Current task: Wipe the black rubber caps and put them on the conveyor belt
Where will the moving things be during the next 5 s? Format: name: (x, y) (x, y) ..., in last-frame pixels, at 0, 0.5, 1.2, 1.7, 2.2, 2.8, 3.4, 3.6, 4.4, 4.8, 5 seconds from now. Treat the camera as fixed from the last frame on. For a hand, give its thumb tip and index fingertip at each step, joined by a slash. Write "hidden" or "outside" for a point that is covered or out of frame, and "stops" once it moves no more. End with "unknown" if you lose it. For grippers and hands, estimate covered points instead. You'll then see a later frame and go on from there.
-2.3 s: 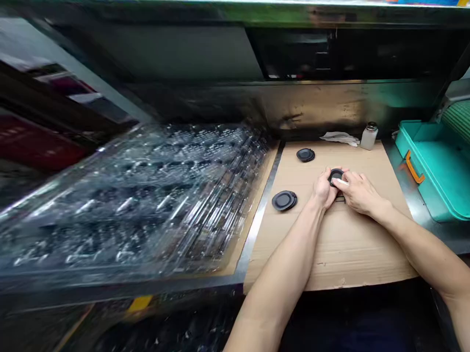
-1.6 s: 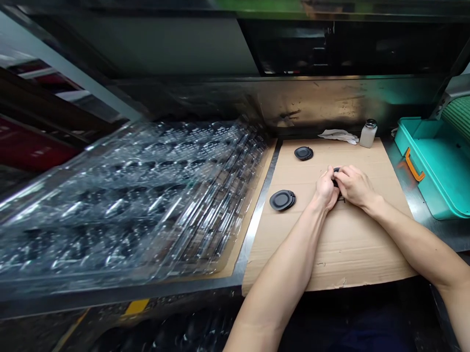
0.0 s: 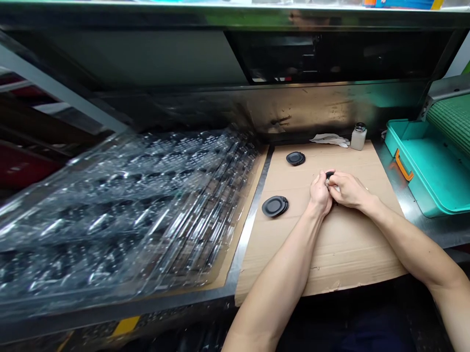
black round rubber cap: (330, 177) (333, 182) (325, 178) (322, 176) (329, 181) (323, 174) (338, 186) (338, 188) (338, 189) stops
cream half-round sponge: (366, 190) (366, 190) (366, 190) (352, 180) (350, 169) (345, 186) hidden hidden hidden hidden hidden
small white cloth: (328, 183) (333, 176) (360, 175) (377, 174) (380, 175) (354, 169) (338, 177) stops
left hand: (324, 170)/(334, 171) (326, 170)/(335, 172) (317, 172)/(324, 166) (312, 166)/(326, 168) (320, 168)/(336, 170) (312, 165)/(334, 168) (332, 166)/(343, 191) (335, 168)/(343, 196) (335, 168)/(343, 194) (338, 170)/(344, 197) (337, 172)/(344, 198)
right hand: (332, 187)/(331, 191) (336, 182)/(333, 184) (345, 191)/(347, 181) (351, 187)/(349, 180) (347, 176)/(345, 168) (355, 169)/(356, 173) (340, 178)/(341, 184) (342, 180)/(345, 186) (342, 181)/(342, 185) (342, 183)/(345, 189) (343, 184)/(346, 190)

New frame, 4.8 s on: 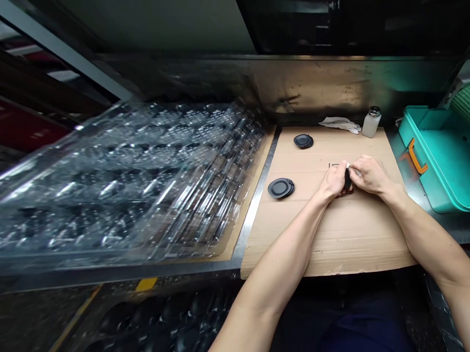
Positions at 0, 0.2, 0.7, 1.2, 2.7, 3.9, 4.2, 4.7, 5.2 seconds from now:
black round rubber cap: (347, 178) (346, 180) (348, 181) (345, 178) (337, 166) (335, 166) (337, 169) (338, 170) (333, 165)
cream half-round sponge: hidden hidden hidden hidden (350, 163) (351, 164) (340, 175) (341, 172) (347, 167)
small white cloth: (348, 165) (349, 167) (351, 169) (350, 167) (395, 177) stops
left hand: (347, 157)/(351, 186) (346, 159)/(351, 187) (347, 161)/(352, 188) (339, 157)/(352, 179) (330, 156)/(341, 150) (325, 156)/(338, 150) (333, 157)/(348, 154) (335, 158)/(353, 156) (325, 153)/(338, 152)
right hand: (350, 171)/(352, 178) (351, 172)/(353, 179) (352, 172)/(353, 179) (353, 167)/(353, 175) (342, 171)/(351, 151) (352, 158)/(351, 154) (340, 171)/(337, 169) (340, 166)/(334, 165) (346, 165)/(347, 158)

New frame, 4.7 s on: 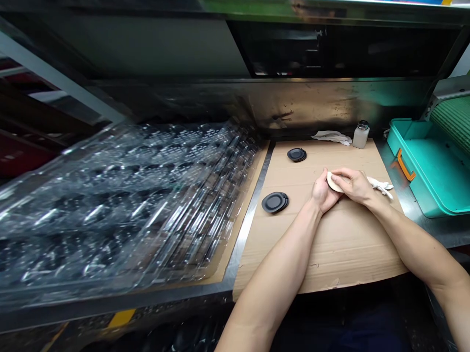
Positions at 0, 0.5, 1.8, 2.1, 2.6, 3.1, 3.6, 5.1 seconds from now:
black round rubber cap: (331, 180) (327, 176) (330, 176) (326, 176) (328, 174) (319, 173) (322, 173) (340, 178)
cream half-round sponge: (334, 182) (340, 177) (334, 181) (330, 186) (331, 183) (349, 169) (346, 174) hidden
left hand: (328, 168)/(345, 166) (318, 164)/(330, 162) (322, 166)/(336, 159) (317, 165)/(330, 161) (320, 166)/(333, 160) (307, 168)/(319, 161) (317, 166)/(321, 158) (359, 188)/(331, 149)
right hand: (332, 177)/(327, 175) (339, 175)/(339, 168) (333, 176)/(333, 168) (324, 192)/(326, 180) (330, 185)/(327, 175) (346, 171)/(347, 162) (341, 178)/(342, 167) (345, 184)/(345, 182)

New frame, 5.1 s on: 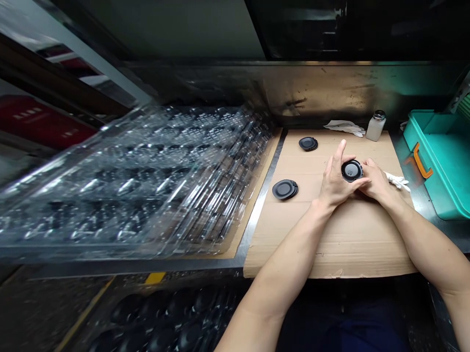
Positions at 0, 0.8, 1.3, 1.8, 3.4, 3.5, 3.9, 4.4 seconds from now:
black round rubber cap: (352, 170) (351, 169) (335, 176) (289, 187) (346, 282) (345, 279) (343, 276) (341, 274)
orange air blow gun: hidden hidden hidden hidden hidden outside (378, 340) (379, 333)
left hand: (371, 182)/(345, 139) (365, 174)/(348, 144) (345, 180)/(339, 162) (298, 193)/(289, 171) (358, 296)/(354, 272) (356, 289)/(351, 265) (342, 262)/(345, 259) (347, 271)/(345, 261)

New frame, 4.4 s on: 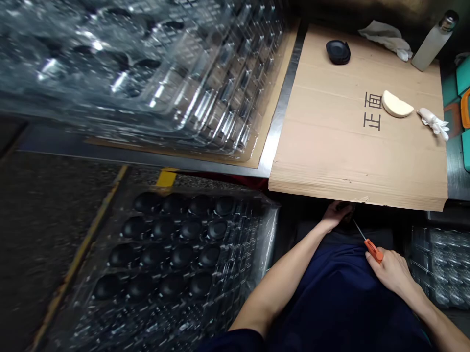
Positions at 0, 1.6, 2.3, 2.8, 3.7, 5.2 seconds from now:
black round rubber cap: (346, 210) (345, 221) (363, 226) (360, 228) (357, 231) (358, 233)
black round rubber cap: hidden (343, 225) (344, 226) (345, 228) (350, 232) (351, 233)
left hand: (353, 208)/(350, 202) (334, 207)/(357, 207) (337, 204)/(358, 216) (341, 216)/(362, 215) (345, 211)/(364, 217) (341, 215)/(367, 216)
right hand: (370, 252)/(375, 262) (408, 218)/(407, 219) (358, 239)/(370, 214) (355, 244)/(365, 227) (354, 247)/(363, 236) (356, 250)/(367, 238)

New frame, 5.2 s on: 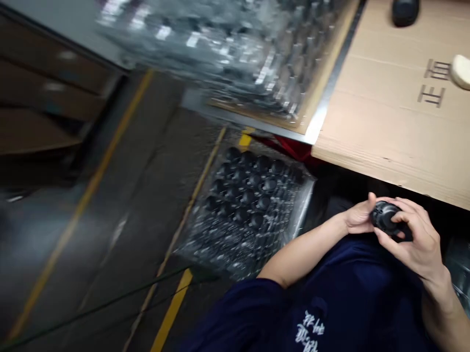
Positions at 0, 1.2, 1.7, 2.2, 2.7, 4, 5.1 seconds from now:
black round rubber cap: (386, 217) (203, 213) (204, 215) (203, 213) hidden hidden hidden
black round rubber cap: (378, 216) hidden hidden hidden (208, 212) hidden hidden
left hand: (372, 194)/(399, 205) (211, 210)/(199, 209) (226, 214)/(206, 213) (210, 217)/(194, 213) (214, 216)/(206, 207) (266, 240)/(261, 236) (442, 88)/(434, 95)
right hand: (381, 232)/(395, 224) (366, 198)/(369, 198) (367, 197)/(369, 197) (368, 197)/(370, 197) (368, 198)/(370, 197) (365, 200)/(361, 201) (450, 87)/(448, 80)

